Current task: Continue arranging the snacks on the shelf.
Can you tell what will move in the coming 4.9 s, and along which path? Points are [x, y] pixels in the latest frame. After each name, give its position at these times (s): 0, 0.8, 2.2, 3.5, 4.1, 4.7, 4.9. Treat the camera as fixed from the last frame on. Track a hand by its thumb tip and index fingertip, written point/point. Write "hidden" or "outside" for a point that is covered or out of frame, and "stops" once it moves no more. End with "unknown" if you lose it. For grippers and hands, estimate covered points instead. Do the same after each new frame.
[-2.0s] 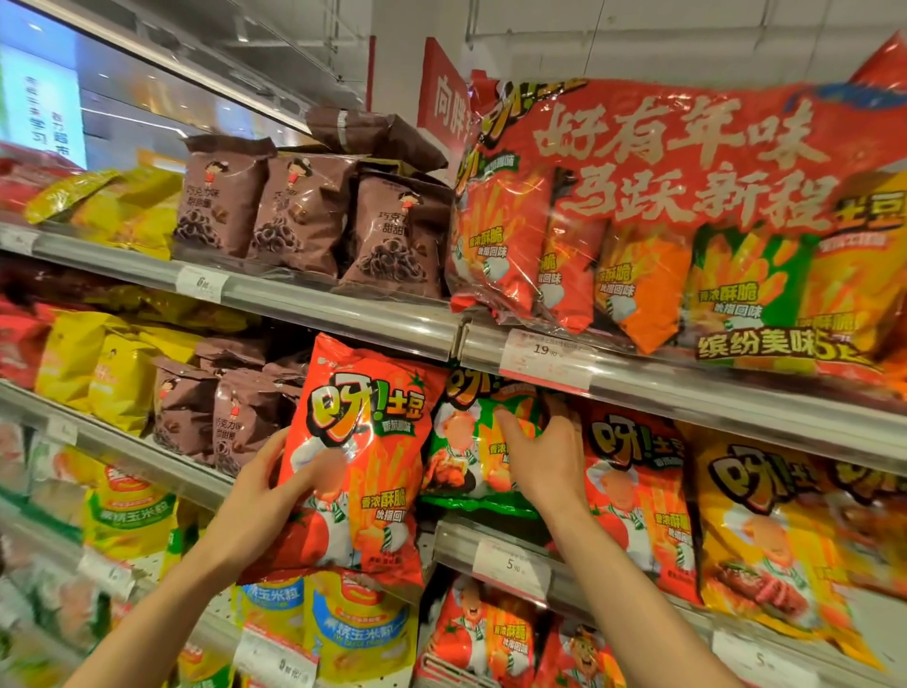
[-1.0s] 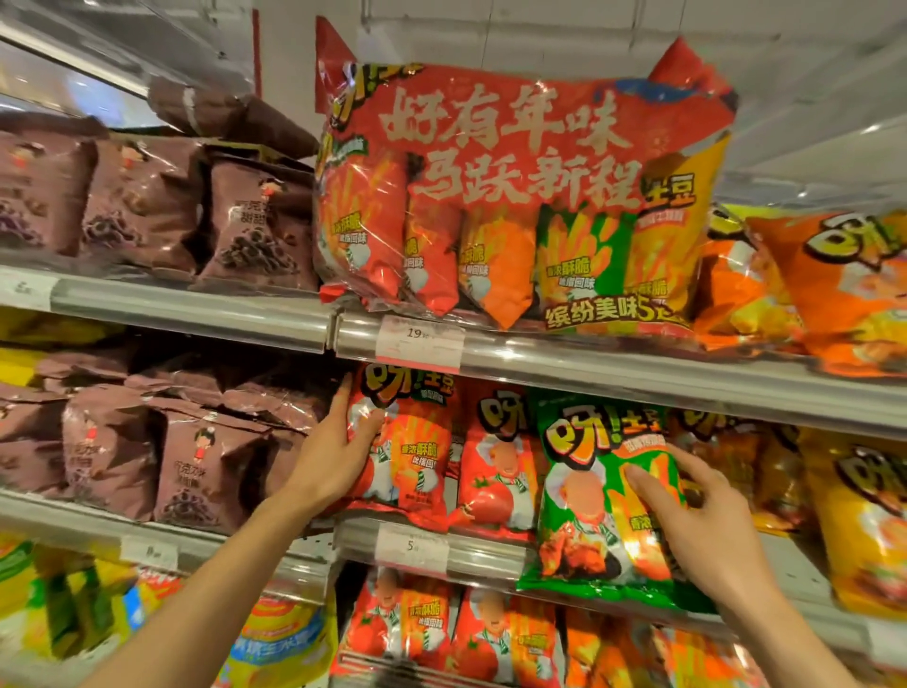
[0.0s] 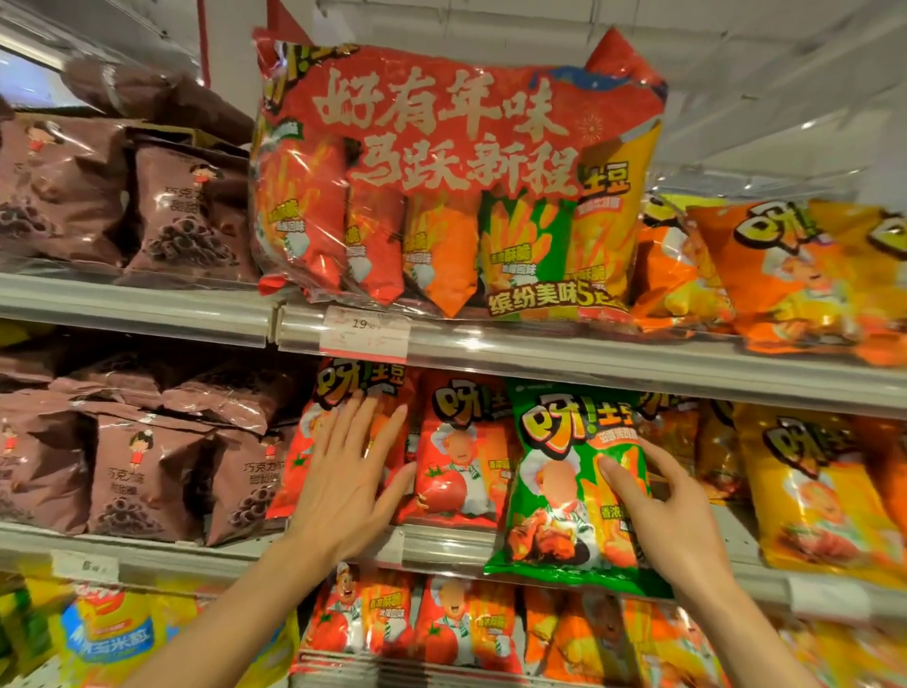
red tomato-flavor potato snack bag: [340, 440] [368, 442] stops
green potato snack bag: [578, 485] [697, 473] [720, 474] [776, 479] [692, 482] [651, 501] [749, 523]
yellow steak-flavor potato snack bag: [811, 489] [811, 489] [810, 493] [786, 489] [707, 474] [673, 464] [668, 465]
left hand: [410, 463]/[399, 407] [582, 519]/[580, 462] [711, 494]/[693, 432] [768, 481]/[733, 423] [692, 497]/[648, 420] [652, 533]/[611, 448] [748, 569]/[703, 472]
right hand: [604, 461]/[626, 436] [733, 457]/[753, 440] [785, 500]/[812, 478] [834, 500]/[881, 456] [734, 487]/[788, 448] [718, 480]/[751, 441] [798, 501]/[778, 459]

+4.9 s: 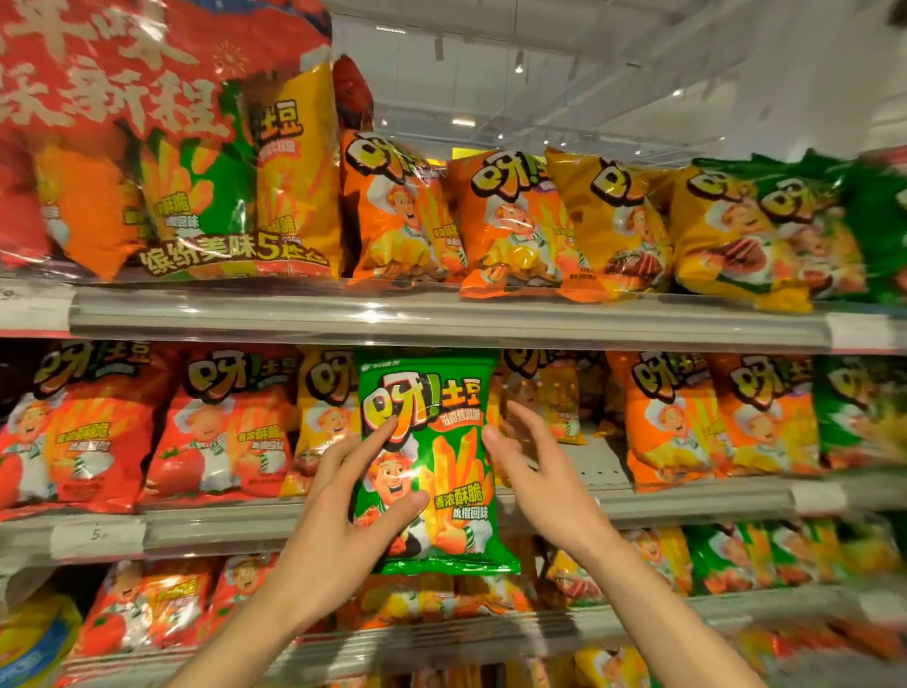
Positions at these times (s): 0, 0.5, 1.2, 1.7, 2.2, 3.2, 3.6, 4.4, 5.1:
green potato snack bag: [429, 461] [688, 468] outside outside outside [773, 417] [771, 413] [756, 413] [756, 413]
orange potato snack bag: [768, 414] [768, 414] [782, 413] [764, 412] [805, 414] [720, 431] [692, 434] [662, 437] [493, 461]
left hand: [421, 503]/[394, 419] [712, 501]/[676, 421] [816, 430]/[763, 378] [799, 413]/[737, 371] [828, 399]/[768, 362] [747, 420]/[700, 355] [725, 424]/[669, 362] [689, 426]/[637, 368] [498, 456]/[450, 390]
right hand: [484, 434]/[504, 397] [717, 448]/[708, 418] outside outside outside [807, 388]/[809, 370] [789, 400]/[820, 367] [767, 410]/[794, 374] [536, 466]/[516, 414]

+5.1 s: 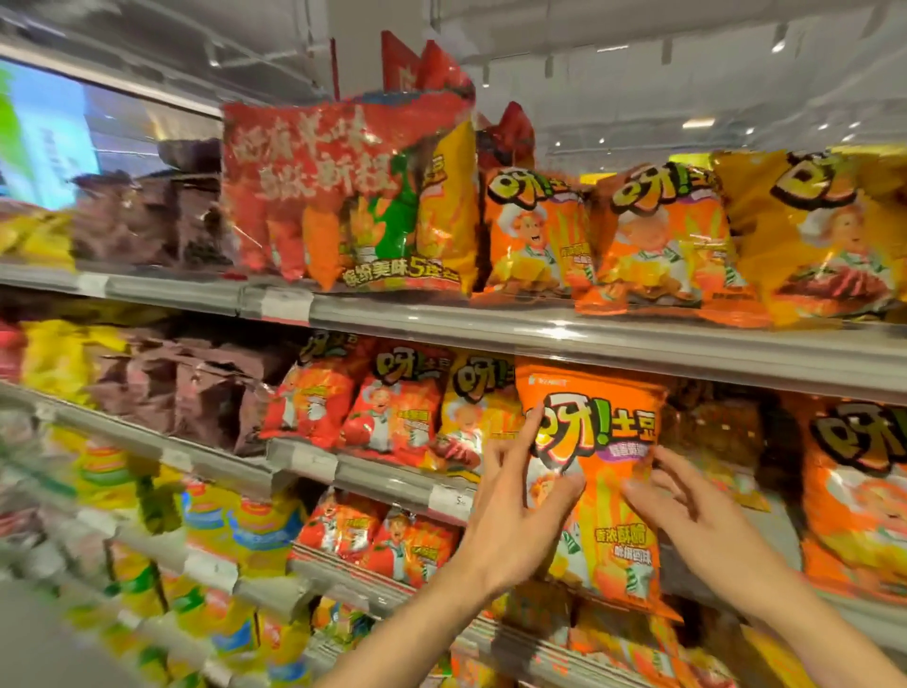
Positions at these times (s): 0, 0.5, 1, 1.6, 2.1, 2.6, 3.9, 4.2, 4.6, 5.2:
yellow steak-flavor potato snack bag: [475, 411] [475, 411] [475, 411] [475, 411] [475, 411] [488, 421] [375, 418] [369, 421] [440, 434] [686, 488]
yellow steak-flavor potato snack bag: [569, 434] [569, 434] [569, 434] [610, 443] [706, 453] [815, 486] stops
orange potato snack bag: [592, 482] [500, 465] [645, 471] [765, 501] [877, 525] [729, 490] [503, 424] [489, 422] [510, 425] [510, 425]
orange potato snack bag: [855, 489] [855, 489] [855, 489] [855, 489] [855, 489] [855, 489] [855, 489] [855, 489] [855, 489] [882, 500]
left hand: [582, 473]/[543, 399] [469, 435]/[446, 390] [534, 446]/[515, 409] [607, 461]/[578, 400] [708, 474]/[667, 415] [529, 424]/[478, 384] [394, 431]/[358, 367] [381, 440]/[347, 374] [459, 459]/[421, 383] [717, 530]/[654, 423]
right hand: [625, 495]/[624, 440] [518, 473]/[545, 423] [680, 470]/[693, 426] [816, 512]/[834, 471] outside [778, 492]/[792, 448] [516, 410]/[546, 403] [505, 410]/[533, 403] [545, 413]/[572, 382] [833, 495]/outside

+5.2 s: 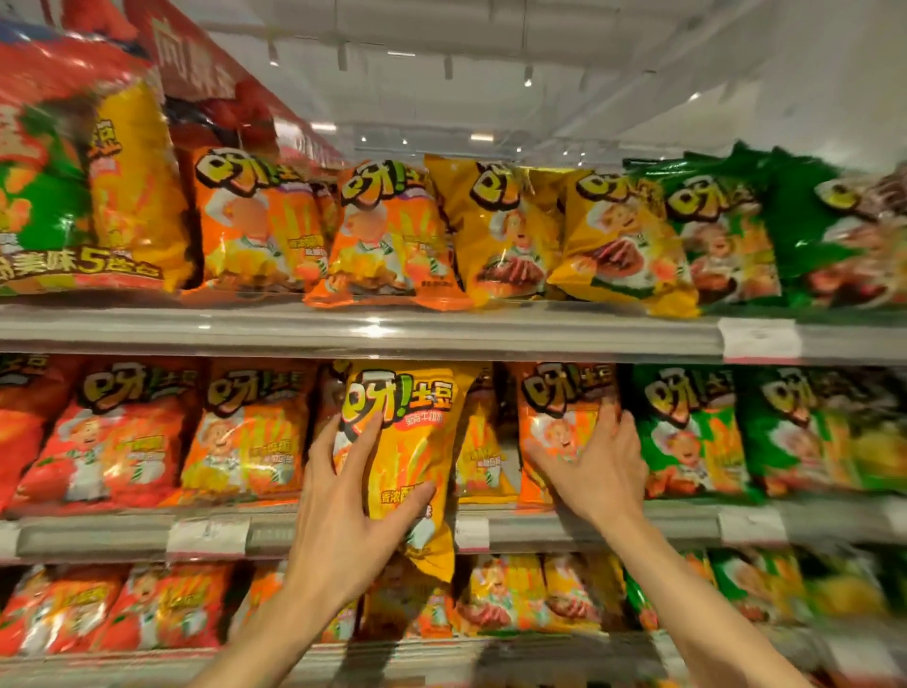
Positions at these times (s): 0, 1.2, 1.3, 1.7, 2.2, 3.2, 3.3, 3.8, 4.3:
yellow steak-flavor potato snack bag: [404, 461] [528, 449] [549, 443] [572, 427] stops
orange potato snack bag: [570, 433] [693, 473] [711, 473] [742, 476] [727, 472] [621, 465] [607, 467] [436, 465] [353, 429]
left hand: [430, 492]/[381, 407] [568, 463]/[512, 391] [593, 452]/[534, 386] [619, 432]/[562, 400] [540, 440]/[513, 392] [580, 458]/[552, 431] [595, 454]/[558, 419] [399, 440]/[388, 408] [306, 397]/[292, 374]
right hand: [529, 438]/[610, 402] [669, 499]/[767, 436] [692, 499]/[791, 440] [727, 501]/[825, 447] [710, 501]/[802, 443] [602, 489]/[689, 422] [588, 497]/[677, 423] [449, 480]/[488, 405] [344, 432]/[388, 385]

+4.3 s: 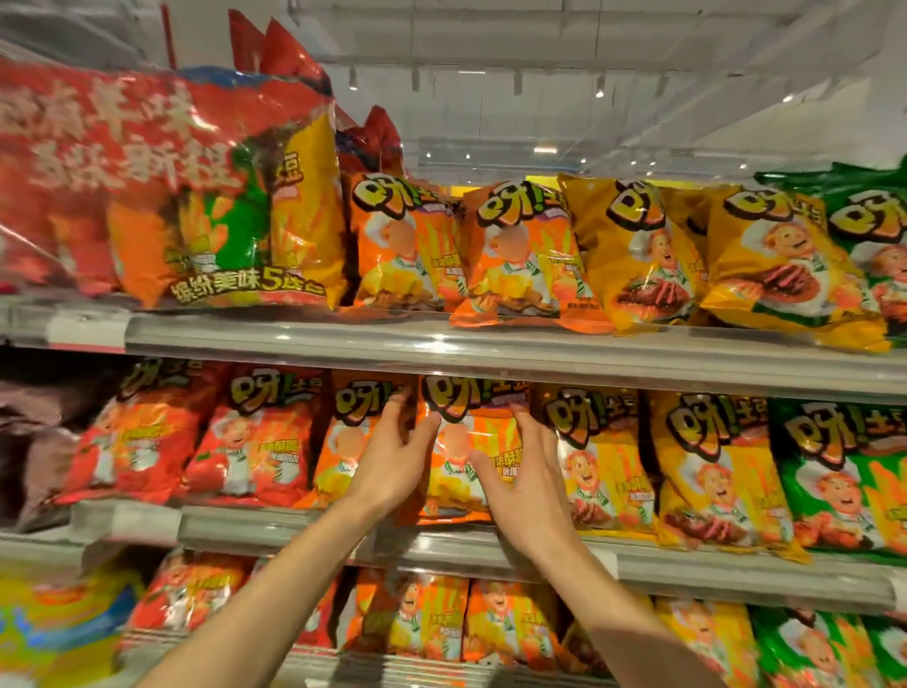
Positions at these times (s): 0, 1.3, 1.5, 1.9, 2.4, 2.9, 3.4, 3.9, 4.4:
left hand: [437, 413]/[420, 389] [444, 490]/[433, 437] [413, 500]/[395, 445] [270, 504]/[248, 453] [61, 447]/[59, 401] [117, 419]/[127, 380] [128, 382]/[137, 355] stops
right hand: [476, 451]/[514, 406] [489, 477]/[532, 424] [476, 504]/[532, 460] [412, 519]/[474, 484] [172, 458]/[223, 413] [96, 449]/[175, 365] [113, 449]/[187, 362] [140, 447]/[203, 355] [116, 452]/[193, 356]

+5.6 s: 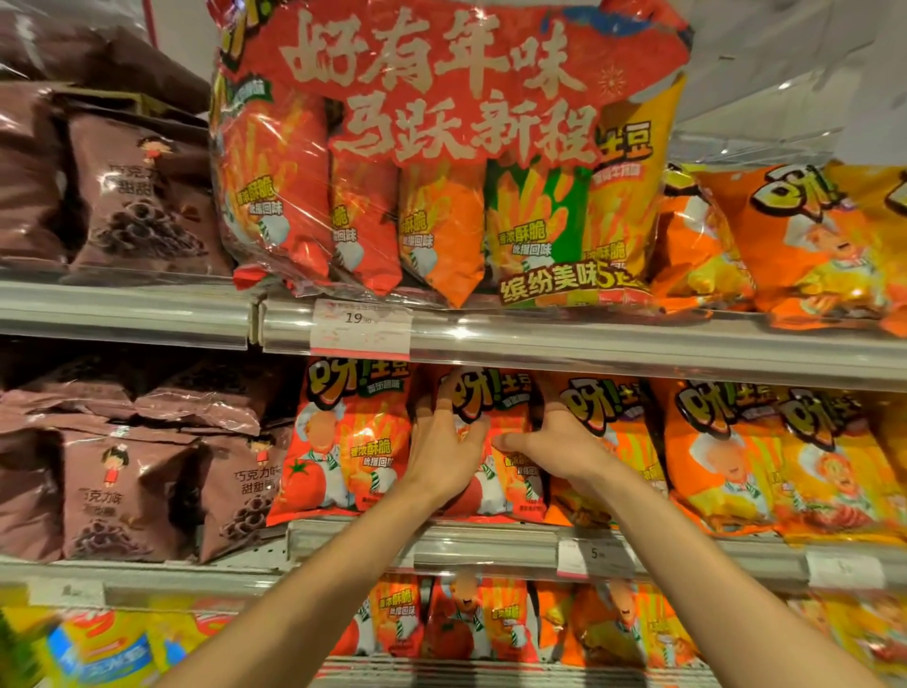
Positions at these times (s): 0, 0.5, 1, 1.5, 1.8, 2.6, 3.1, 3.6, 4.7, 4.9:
left hand: [483, 415]/[457, 371] [482, 395]/[450, 368] [480, 411]/[467, 377] [377, 428]/[367, 385] [382, 427]/[367, 382] [609, 440]/[577, 390] [603, 422]/[561, 380] [576, 392]/[546, 367] [523, 439]/[502, 403] [520, 440]/[500, 396]
right hand: [491, 438]/[525, 421] [501, 450]/[510, 380] [508, 445]/[510, 403] [431, 432]/[461, 411] [426, 430]/[458, 408] [618, 440]/[638, 392] [622, 447]/[632, 422] [622, 465]/[629, 388] [563, 438]/[573, 418] [560, 437]/[567, 406]

